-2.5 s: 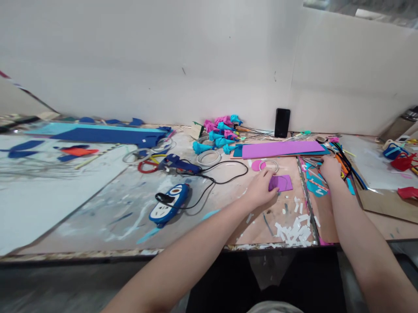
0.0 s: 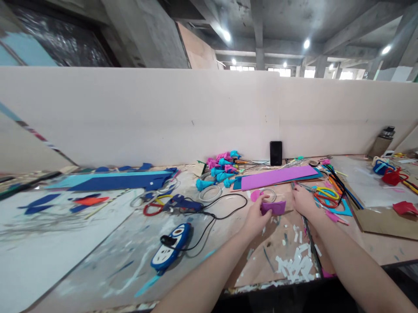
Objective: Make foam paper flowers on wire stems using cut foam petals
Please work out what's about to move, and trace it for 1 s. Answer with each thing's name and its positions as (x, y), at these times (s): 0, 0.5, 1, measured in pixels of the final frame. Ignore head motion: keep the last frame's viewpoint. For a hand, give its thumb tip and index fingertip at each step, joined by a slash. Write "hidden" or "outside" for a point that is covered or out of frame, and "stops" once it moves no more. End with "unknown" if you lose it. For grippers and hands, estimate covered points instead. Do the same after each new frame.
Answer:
small purple foam piece: (274, 208) (275, 196) (281, 174)
scissors with orange and yellow handles: (321, 195) (315, 189) hidden
left hand: (270, 211)/(270, 198) (272, 197)/(268, 187) (279, 176)/(278, 167)
right hand: (293, 196)/(292, 197) (318, 192)/(321, 188) unknown

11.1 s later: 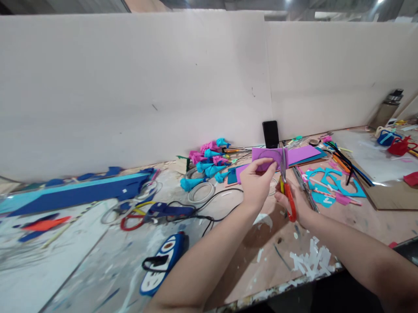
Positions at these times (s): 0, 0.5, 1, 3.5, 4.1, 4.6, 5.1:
small purple foam piece: (268, 158) (269, 157) (270, 158) (271, 156) (269, 155) (265, 154) (260, 153)
left hand: (276, 163)/(273, 160) (277, 162)/(274, 160) (276, 162)/(272, 159) (277, 164)/(276, 161) (276, 165)/(273, 161) (271, 165)/(270, 162) (266, 166)/(263, 162)

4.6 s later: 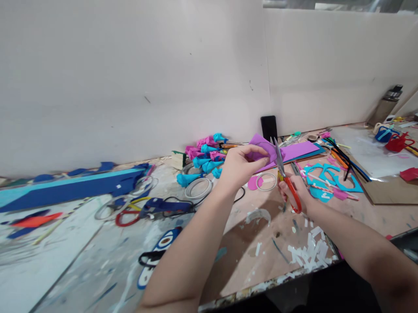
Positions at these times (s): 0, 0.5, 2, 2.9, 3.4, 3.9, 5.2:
left hand: (269, 159)/(268, 156) (265, 160)/(262, 157) (268, 151)/(265, 149) (272, 156)/(274, 152) (273, 159)/(276, 155) (273, 158)/(275, 154) (269, 158)/(270, 153)
right hand: (274, 183)/(279, 186) (270, 187)/(280, 187) (272, 185)/(275, 187) (269, 190)/(276, 184) (277, 185)/(278, 184) unknown

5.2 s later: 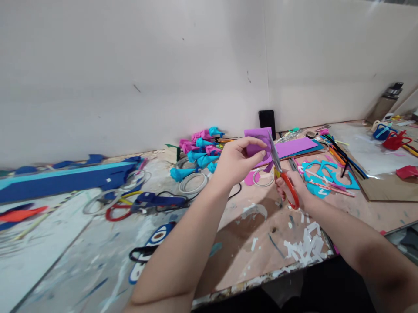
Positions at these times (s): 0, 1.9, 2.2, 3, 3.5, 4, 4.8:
left hand: (266, 153)/(267, 148) (270, 157)/(272, 156) (270, 157)/(273, 156) (272, 156)/(273, 156) (270, 156)/(270, 155) (268, 156)/(268, 156) (264, 157)/(262, 156)
right hand: (270, 179)/(276, 182) (278, 181)/(274, 179) (278, 178)/(275, 182) (282, 178)/(274, 182) (280, 178)/(276, 182) (276, 180)/(276, 183) (268, 182)/(277, 184)

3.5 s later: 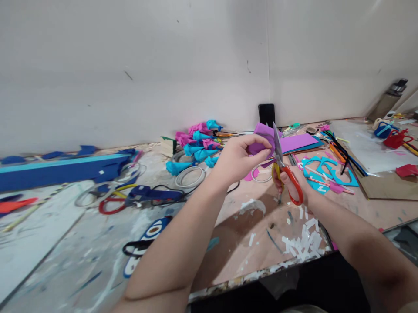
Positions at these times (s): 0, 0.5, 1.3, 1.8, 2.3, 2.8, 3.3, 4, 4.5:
small purple foam piece: (263, 140) (261, 139) (256, 139) (256, 140) (257, 140) (257, 138) (255, 137) (257, 148) (257, 148)
left hand: (270, 151)/(271, 150) (269, 151)/(268, 151) (264, 152)/(262, 151) (265, 151)/(263, 144) (261, 150)/(263, 139) (258, 149)/(264, 138) (254, 146)/(260, 136) (257, 157)/(266, 147) (259, 150)/(267, 140)
right hand: (280, 174)/(276, 178) (276, 175)/(275, 179) (268, 178)/(277, 180) (268, 177)/(276, 179) (272, 182)/(271, 179) (280, 187)/(268, 182) (280, 179)/(273, 186) (274, 187)/(269, 179) (281, 182)/(268, 182)

